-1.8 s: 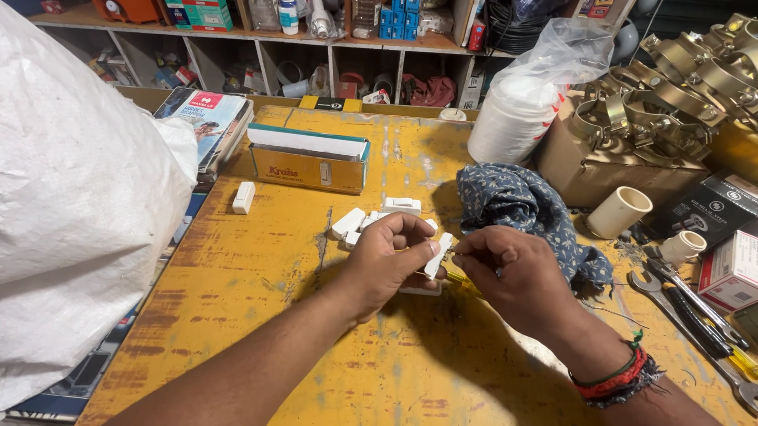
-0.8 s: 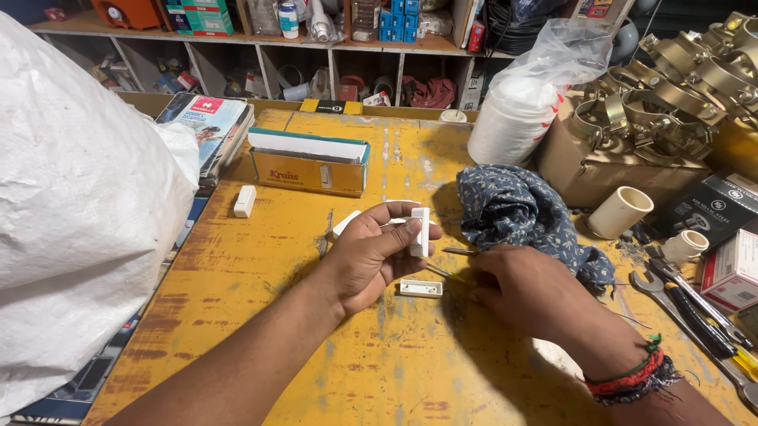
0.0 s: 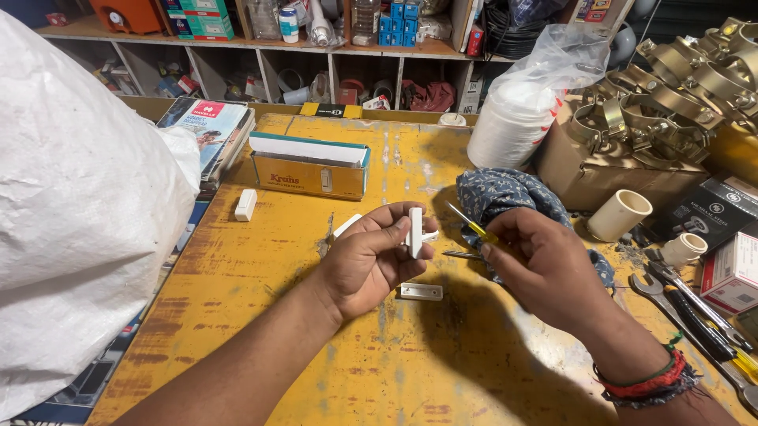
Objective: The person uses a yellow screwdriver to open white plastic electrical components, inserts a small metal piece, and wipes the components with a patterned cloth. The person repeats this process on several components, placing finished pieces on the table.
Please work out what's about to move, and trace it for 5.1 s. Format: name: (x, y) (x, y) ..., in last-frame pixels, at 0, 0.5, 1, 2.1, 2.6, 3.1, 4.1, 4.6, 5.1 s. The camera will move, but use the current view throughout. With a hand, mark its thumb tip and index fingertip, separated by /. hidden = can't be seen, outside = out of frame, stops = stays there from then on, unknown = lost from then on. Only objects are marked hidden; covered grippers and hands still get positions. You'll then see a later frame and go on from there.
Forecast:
white plastic switch body: (416, 232) (399, 225) (411, 227) (444, 252) (454, 262) (454, 263) (455, 268) (461, 278) (451, 265)
yellow screwdriver: (483, 234) (492, 239) (463, 264) (482, 280) stops
left hand: (404, 219)/(420, 209) (389, 213)/(415, 206) (403, 216)/(414, 210) (430, 236)/(452, 232) (438, 250)/(458, 239) (440, 254)/(455, 239) (449, 260)/(460, 249) (456, 269)/(470, 257) (444, 253)/(457, 243)
right hand: (488, 249)/(493, 241) (494, 250)/(494, 245) (484, 282)/(475, 268) (479, 255)/(473, 246) (474, 257)/(467, 254) (473, 258)/(466, 254) (469, 255)/(476, 258) (471, 254)/(484, 273) (475, 259)/(476, 257)

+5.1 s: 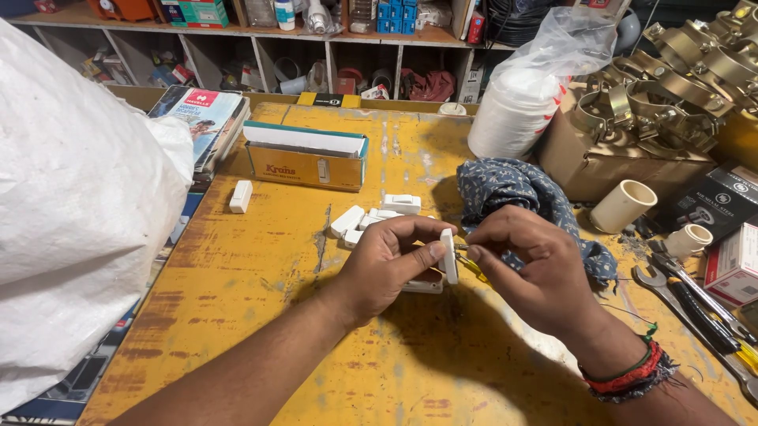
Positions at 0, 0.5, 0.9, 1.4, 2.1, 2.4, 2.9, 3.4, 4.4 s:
white plastic switch body: (449, 257) (455, 267) (428, 234) (419, 221) (445, 248) (445, 251) (446, 251) (449, 258) (443, 254)
left hand: (442, 245)/(455, 234) (453, 260)/(464, 246) (416, 224)/(428, 212) (409, 218)/(426, 199) (440, 247)/(450, 225) (442, 250)/(449, 225) (443, 252)/(450, 226) (448, 258)/(459, 235) (443, 255)/(453, 232)
right hand: (474, 251)/(475, 249) (473, 258)/(476, 259) (466, 268)/(476, 275) (463, 321)/(453, 313) (474, 252)/(475, 221) (471, 258)/(476, 209) (465, 262)/(474, 207) (469, 255)/(477, 217) (463, 257)/(473, 220)

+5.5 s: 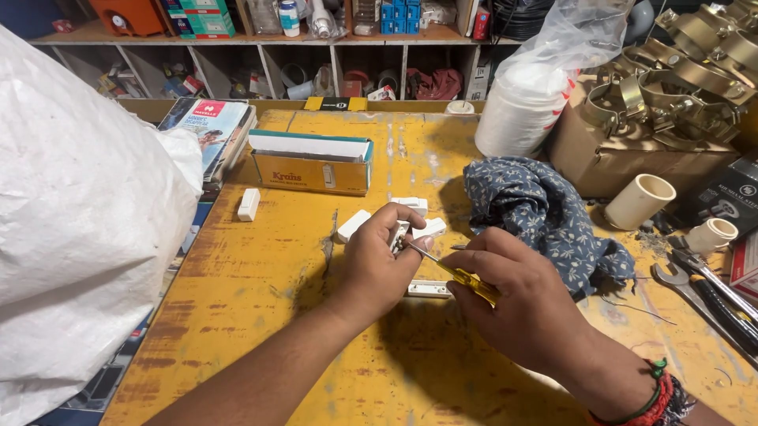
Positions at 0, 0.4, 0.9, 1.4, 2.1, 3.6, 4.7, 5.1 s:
white plastic switch body: (400, 238) (402, 240) (401, 241) (400, 239) (400, 236) (400, 236) (399, 229) (437, 239)
yellow screwdriver: (469, 282) (464, 281) (461, 283) (452, 275) (440, 267) (442, 266) (471, 236) (510, 241)
left hand: (430, 239)/(421, 229) (429, 236)/(422, 226) (425, 240)/(418, 227) (418, 238)/(415, 227) (420, 242)/(417, 222) (421, 241)/(417, 220) (415, 246)/(421, 212) (438, 239)/(443, 204)
right hand: (453, 290)/(445, 262) (449, 292)/(444, 263) (448, 295)/(442, 265) (450, 285)/(442, 267) (450, 288)/(444, 270) (448, 287)/(446, 272) (484, 251)/(472, 237) (473, 253)/(468, 249)

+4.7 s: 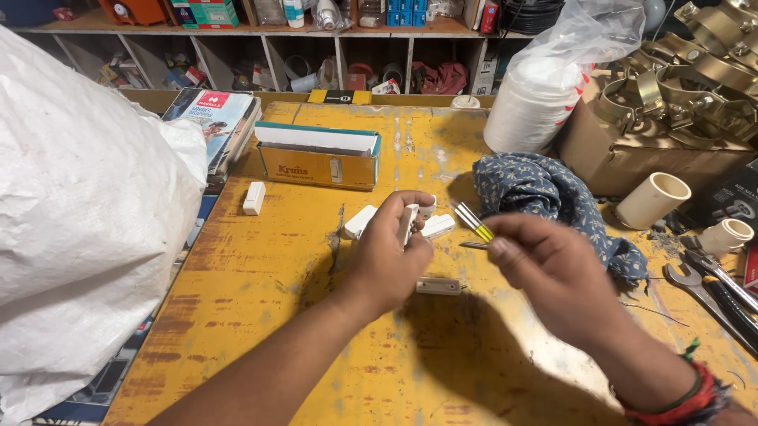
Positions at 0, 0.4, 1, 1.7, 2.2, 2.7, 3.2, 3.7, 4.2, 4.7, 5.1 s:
white plastic switch body: (409, 224) (448, 235) (470, 244) (469, 244) (475, 251) (444, 229) (408, 194) (413, 201) (430, 215) (441, 224) (441, 223)
white plastic switch cover: (438, 285) (438, 285) (438, 285) (438, 285) (438, 285) (438, 285) (438, 285) (442, 273) (504, 221) (498, 226) (505, 227)
yellow screwdriver: (483, 232) (528, 235) (533, 236) (551, 227) (548, 235) (523, 224) (489, 275) (505, 289) (524, 307) stops
left hand: (424, 241)/(431, 207) (449, 234)/(454, 199) (473, 252)/(479, 216) (467, 248)/(475, 216) (475, 256)/(483, 225) (443, 228)/(450, 204) (396, 188)/(408, 171) (403, 192)/(416, 176) (419, 209)/(432, 187) (429, 216)/(443, 191) (431, 214)/(442, 194)
right hand: (496, 247)/(483, 233) (484, 249)/(479, 245) (489, 251)/(478, 256) (507, 242)/(492, 244) (497, 249)/(490, 254) (495, 243)/(493, 239) (500, 280)/(503, 270) (457, 288)/(447, 258) (511, 226)/(514, 198) (524, 232)/(521, 224) (526, 228)/(507, 194)

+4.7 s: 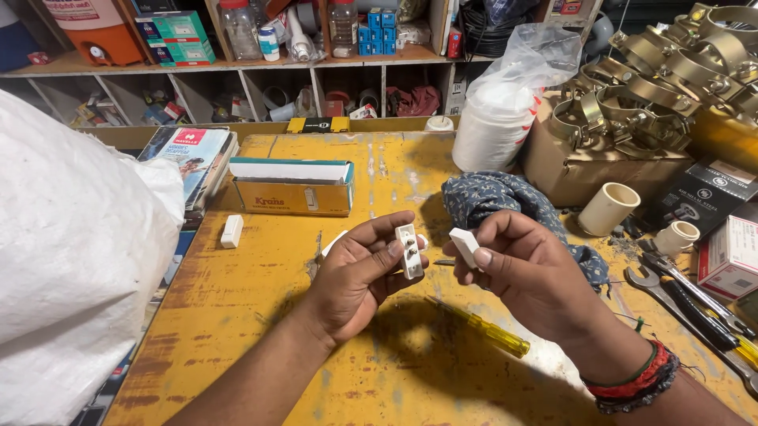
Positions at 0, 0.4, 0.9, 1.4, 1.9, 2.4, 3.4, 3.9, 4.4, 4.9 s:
white plastic switch body: (410, 251) (410, 250) (428, 259) (430, 260) (440, 282) (429, 263) (431, 259) (431, 261) (428, 262) (423, 262)
white plastic switch cover: (465, 247) (472, 248) (442, 260) (441, 260) (448, 284) (439, 265) (441, 262) (441, 264) (438, 264) (433, 260)
left hand: (397, 244)/(410, 219) (399, 242)/(409, 222) (427, 271)/(431, 249) (428, 271)/(433, 249) (426, 271)/(442, 266) (426, 279)/(426, 255) (430, 282)/(433, 253) (430, 283)/(436, 258) (428, 273)/(436, 255) (414, 256)/(426, 249)
right hand: (484, 254)/(482, 246) (486, 250)/(468, 219) (443, 284)/(439, 256) (443, 283)/(438, 257) (456, 288)/(446, 276) (453, 286)/(448, 271) (451, 286)/(451, 263) (451, 289)/(451, 265) (448, 286)/(444, 269) (443, 298)/(433, 257)

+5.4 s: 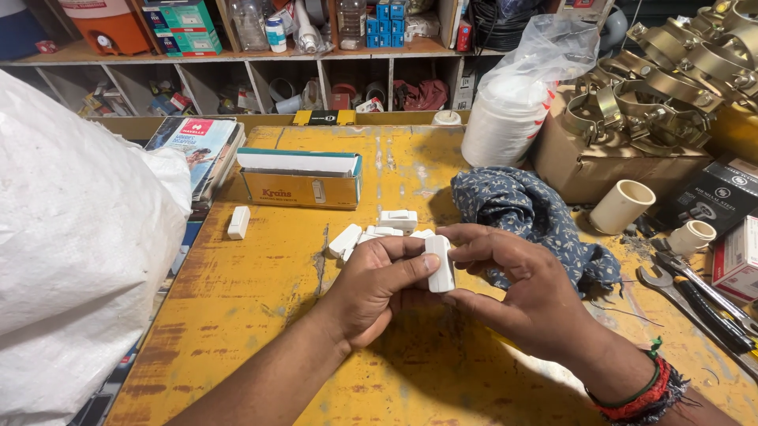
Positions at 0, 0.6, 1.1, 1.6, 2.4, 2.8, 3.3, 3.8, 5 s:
white plastic switch body: (439, 264) (441, 275) (450, 269) (444, 270) (386, 224) (398, 228) (425, 247) (432, 264) (403, 238)
white plastic switch cover: (449, 263) (453, 275) (460, 269) (453, 271) (389, 222) (402, 227) (431, 247) (440, 266) (410, 239)
yellow screwdriver: (500, 337) (500, 337) (500, 337) (500, 337) (500, 337) (500, 337) (500, 337) (500, 337) (476, 253)
left hand: (429, 257)/(443, 251) (436, 271)/(451, 266) (436, 271)/(447, 257) (450, 286)/(446, 263) (388, 227)/(383, 210) (397, 231)/(395, 217) (431, 260)/(427, 246) (441, 279)/(435, 265) (411, 255)/(400, 242)
right hand: (452, 297)/(455, 262) (446, 308)/(464, 254) (456, 301)/(480, 248) (448, 305)/(456, 244) (420, 314)/(409, 301) (434, 279)/(434, 272) (471, 255)/(460, 248) (454, 264)/(449, 261) (463, 266)/(465, 249)

